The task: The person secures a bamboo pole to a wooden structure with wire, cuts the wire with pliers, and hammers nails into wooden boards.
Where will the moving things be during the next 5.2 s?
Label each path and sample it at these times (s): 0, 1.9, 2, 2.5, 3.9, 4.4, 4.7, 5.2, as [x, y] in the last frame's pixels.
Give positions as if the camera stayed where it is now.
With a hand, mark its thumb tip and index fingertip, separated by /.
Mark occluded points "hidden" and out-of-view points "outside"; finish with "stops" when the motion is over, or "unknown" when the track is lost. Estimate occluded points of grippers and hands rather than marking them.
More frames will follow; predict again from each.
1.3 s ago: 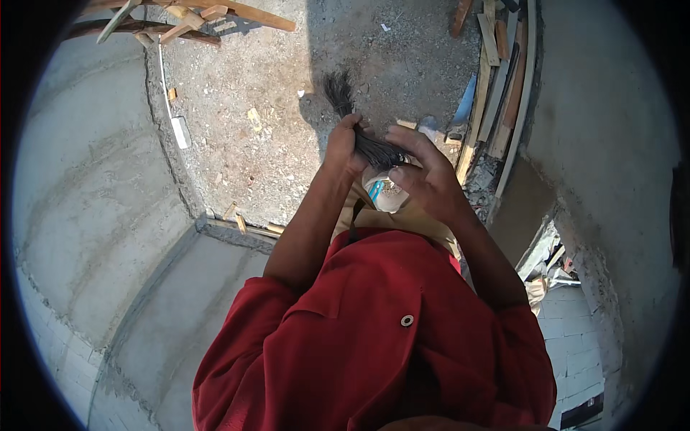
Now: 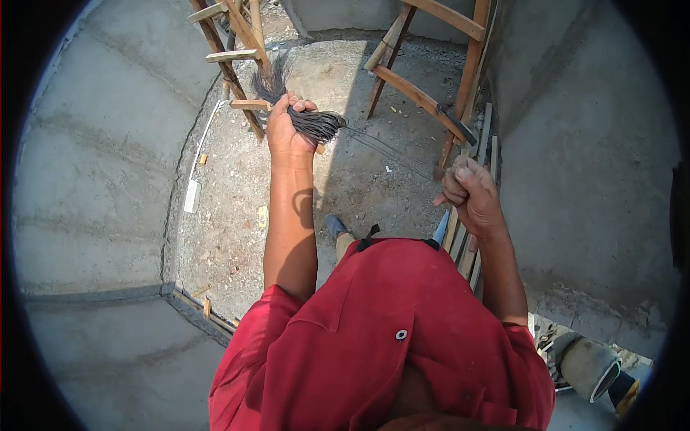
bundle of dark tie wire: [293, 110] [360, 44] [373, 30] [442, 4] [451, 7] stops
thin strands of tie wire: [390, 154] [284, 66] [279, 69] outside outside [327, 7] [300, 4] [306, 18]
left hand: [284, 93]/[287, 96] [295, 56]/[303, 67] [289, 54]/[295, 64] [307, 1]/[302, 2] outside [318, 5]/[328, 10] [310, 4]/[317, 7] [315, 21]/[323, 26]
right hand: [460, 167]/[458, 180] [413, 55]/[417, 44] [424, 43]/[431, 34] [473, 25]/[477, 15] outside [329, 4]/[326, 0] [327, 5]/[328, 0] [328, 27]/[329, 25]

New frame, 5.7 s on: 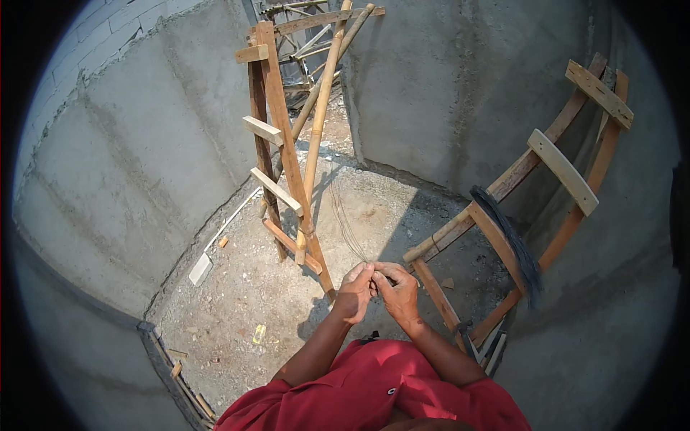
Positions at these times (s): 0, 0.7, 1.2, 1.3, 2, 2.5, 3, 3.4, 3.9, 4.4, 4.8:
thin strands of tie wire: [361, 256] [346, 245] [347, 254] [343, 255] [337, 270] [335, 252] [350, 254] [345, 274] [380, 258] [359, 234] [386, 243]
left hand: [369, 266]/[379, 268] [322, 212]/[337, 220] [320, 212]/[343, 217] [331, 219]/[349, 227] [318, 243]/[331, 250] [331, 245]/[343, 254] [335, 245]/[349, 253] [293, 241]/[308, 244] [375, 277]/[373, 281] [354, 224]/[359, 205] [386, 239]/[393, 239]
right hand: [376, 276]/[376, 268] [372, 276]/[368, 276] [371, 289]/[369, 286] [371, 287]/[369, 284] [390, 311]/[390, 313] [375, 295]/[372, 293] [368, 271]/[367, 276] [421, 277]/[424, 283] [388, 213]/[381, 223] [358, 231]/[366, 255] [360, 263]/[370, 265]

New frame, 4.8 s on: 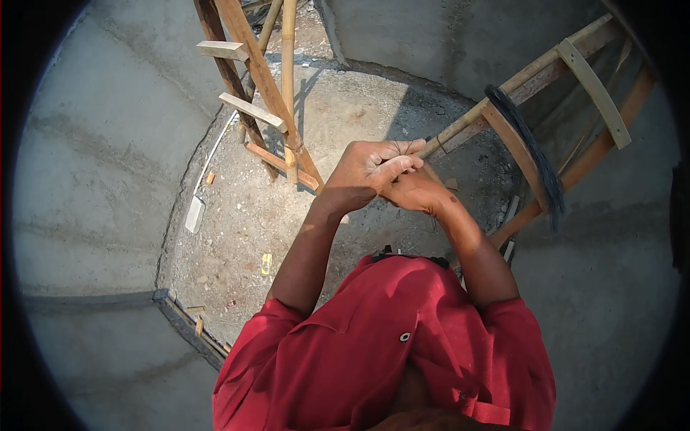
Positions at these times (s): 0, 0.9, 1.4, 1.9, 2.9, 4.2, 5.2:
thin strands of tie wire: [399, 156] [391, 150] [470, 184] [459, 240] [442, 241] [413, 183] [417, 279]
left hand: [402, 154]/[409, 151] [361, 124]/[386, 134] [426, 207]/[425, 209] [340, 242]/[340, 246] [386, 226]/[379, 221] [395, 201]/[382, 161] [400, 267]/[395, 262]
right hand: [367, 184]/[378, 182] [406, 161]/[403, 155] [557, 131]/[548, 121] [621, 236]/[620, 228] [477, 168]/[479, 164] [420, 179]/[411, 181] [423, 295]/[424, 288]

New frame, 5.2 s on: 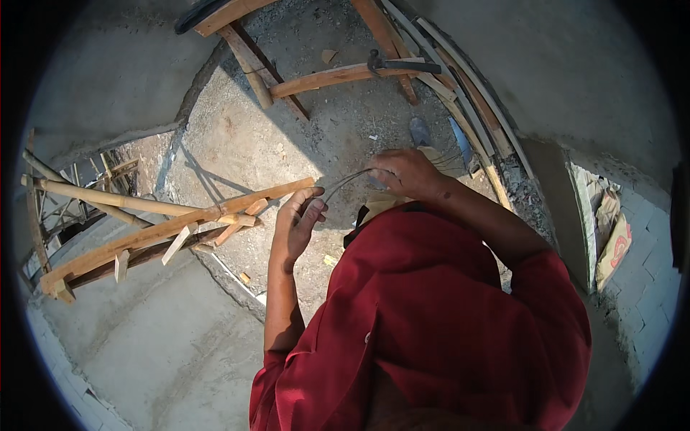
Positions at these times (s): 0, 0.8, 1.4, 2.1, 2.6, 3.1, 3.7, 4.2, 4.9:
thin strands of tie wire: [350, 178] [362, 153] [319, 186] [299, 262] [193, 208] [161, 205] [120, 181] [70, 177] [72, 138]
claw hammer with black grip: [402, 66] [402, 66] [402, 66] [387, 88] [112, 148] [30, 242] [36, 247] [29, 228] [29, 228]
left hand: [316, 200]/[318, 195] [305, 131]/[311, 134] [244, 194]/[267, 196] [287, 253]/[304, 257] [192, 198]/[199, 195] [157, 194]/[163, 191] [118, 176]/[122, 173] [58, 209]/[56, 203] unknown
right hand: [374, 179]/[371, 170] [387, 169]/[380, 174] [389, 132]/[382, 118] [409, 101]/[402, 88] [128, 155]/[122, 146] unknown

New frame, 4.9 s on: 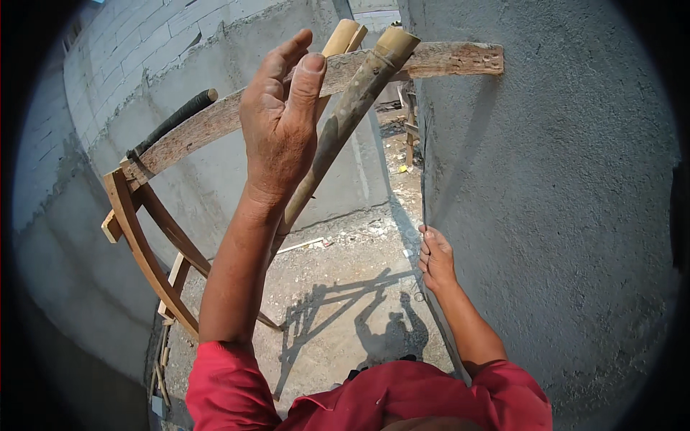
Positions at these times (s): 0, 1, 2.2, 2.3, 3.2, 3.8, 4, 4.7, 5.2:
thin strands of tie wire: [424, 210] [382, 104] [407, 105] [405, 104] [372, 88] [381, 91] [372, 92] hidden hidden
claw hammer with black grip: [172, 121] [172, 121] [172, 121] [172, 121] [168, 124] [177, 157] [268, 270] [369, 315] [308, 396]
left hand: [317, 60]/[306, 34] [361, 101]/[365, 56] [390, 98]/[368, 91] [396, 100]/[374, 91] [197, 109]/[185, 102] [204, 147]/[185, 145] [277, 274]/[273, 266] [377, 341]/[369, 317] [333, 428]/[321, 428]
right hand: [426, 230]/[419, 227] [391, 90]/[380, 109] [363, 114]/[375, 119] [360, 119]/[373, 119] [398, 117]/[405, 96] [388, 115]/[410, 101] [325, 293]/[335, 231] [386, 342]/[378, 323] [331, 393]/[311, 388]

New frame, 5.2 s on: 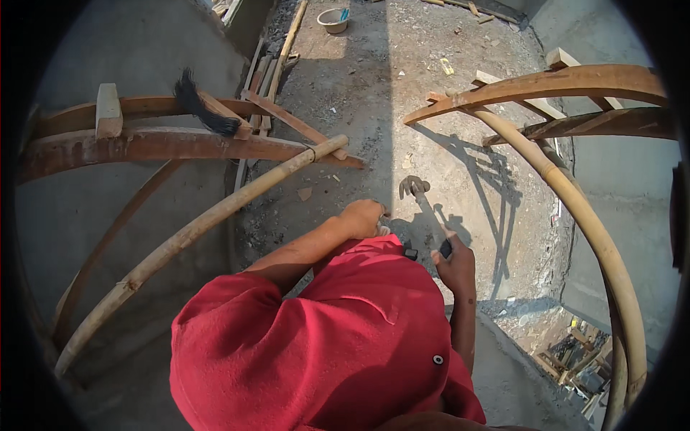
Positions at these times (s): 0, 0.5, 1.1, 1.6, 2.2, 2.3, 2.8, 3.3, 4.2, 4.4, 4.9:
claw hammer with black grip: [433, 220] [393, 157] [349, 72] [171, 58] [92, 133] [91, 132] [90, 159] [95, 174] [95, 95] hidden hidden
left hand: [384, 235]/[385, 216] [337, 180]/[329, 169] [347, 70]/[354, 77] [183, 50]/[165, 59] [97, 122]/[86, 128] [98, 122]/[87, 129] [95, 148]/[84, 165] [98, 161]/[86, 189] [233, 63]/[226, 73] [294, 71]/[289, 79] [312, 42]/[309, 55]
right hand: [434, 255]/[444, 229] [409, 176]/[404, 152] [367, 68]/[354, 59] [381, 54]/[381, 56] [357, 45]/[357, 49] [351, 42]/[352, 46] [356, 43]/[357, 46] [348, 37]/[350, 40] [361, 42]/[364, 44] [383, 42]/[384, 45] [361, 25]/[363, 27]

